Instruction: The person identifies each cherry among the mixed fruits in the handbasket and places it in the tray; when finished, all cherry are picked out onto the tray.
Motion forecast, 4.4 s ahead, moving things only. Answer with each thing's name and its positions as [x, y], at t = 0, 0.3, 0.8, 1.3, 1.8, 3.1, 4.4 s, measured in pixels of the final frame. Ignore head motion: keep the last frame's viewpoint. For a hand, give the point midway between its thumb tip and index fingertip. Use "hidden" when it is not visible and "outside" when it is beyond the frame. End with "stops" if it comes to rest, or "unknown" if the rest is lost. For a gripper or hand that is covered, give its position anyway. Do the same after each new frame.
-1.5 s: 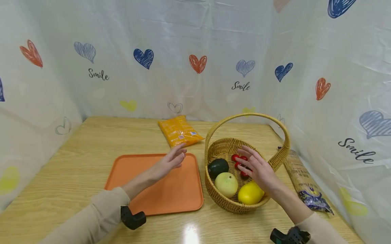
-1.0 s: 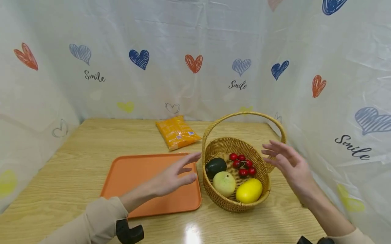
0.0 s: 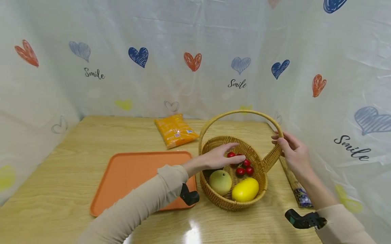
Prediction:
red cherry: [231, 155] hidden hidden hidden hidden [235, 155] [201, 169]
left hand: [241, 150] [246, 144] [238, 149] [233, 153] [240, 157] [239, 152] [203, 169]

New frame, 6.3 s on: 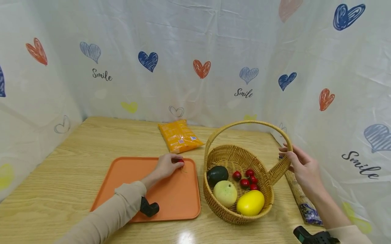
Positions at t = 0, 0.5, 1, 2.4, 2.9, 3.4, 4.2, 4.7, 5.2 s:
left hand: [181, 163] [179, 157] [190, 162] [244, 179] [251, 171] [251, 161] [252, 158] [240, 164] [238, 168]

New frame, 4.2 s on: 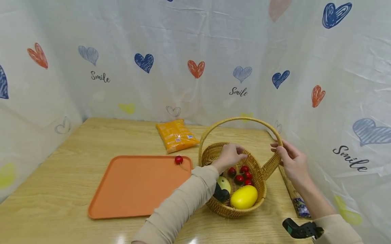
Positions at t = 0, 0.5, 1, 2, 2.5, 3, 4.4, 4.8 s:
red cherry: [239, 179] [239, 179] [239, 179] hidden hidden hidden [240, 164] [235, 170]
left hand: [245, 154] [234, 161] [233, 165] [240, 181] [244, 180] [243, 172] [244, 166] [240, 173]

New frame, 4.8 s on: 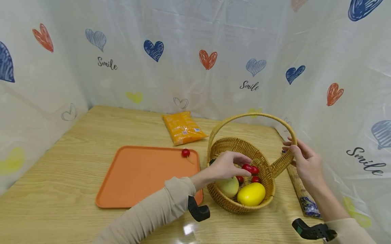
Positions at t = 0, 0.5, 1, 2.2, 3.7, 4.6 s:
red cherry: [247, 168] [231, 168] [207, 164] [162, 152] [160, 156] hidden
left hand: [252, 171] [235, 170] [208, 164] [162, 151] [160, 149] [186, 154]

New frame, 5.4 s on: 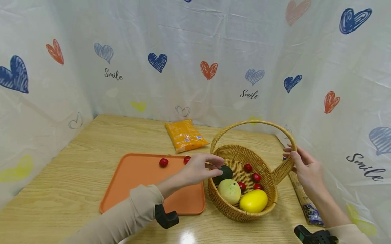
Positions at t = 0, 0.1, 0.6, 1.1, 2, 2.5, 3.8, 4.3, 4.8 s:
left hand: [222, 169] [225, 169] [237, 168] [247, 164] [250, 158] [257, 160] [247, 168] [252, 170] [252, 166]

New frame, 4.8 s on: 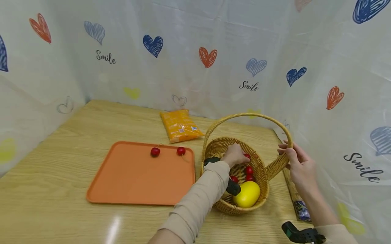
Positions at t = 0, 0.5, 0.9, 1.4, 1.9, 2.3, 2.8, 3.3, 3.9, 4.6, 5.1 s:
red cherry: [246, 157] [250, 157] [250, 157] [250, 161] [244, 167] [232, 166] [203, 163] [175, 153] [135, 142] [127, 146] [127, 148]
left hand: [247, 161] [252, 159] [251, 159] [251, 163] [245, 171] [233, 169] [203, 164] [175, 155] [132, 142] [125, 146] [125, 148]

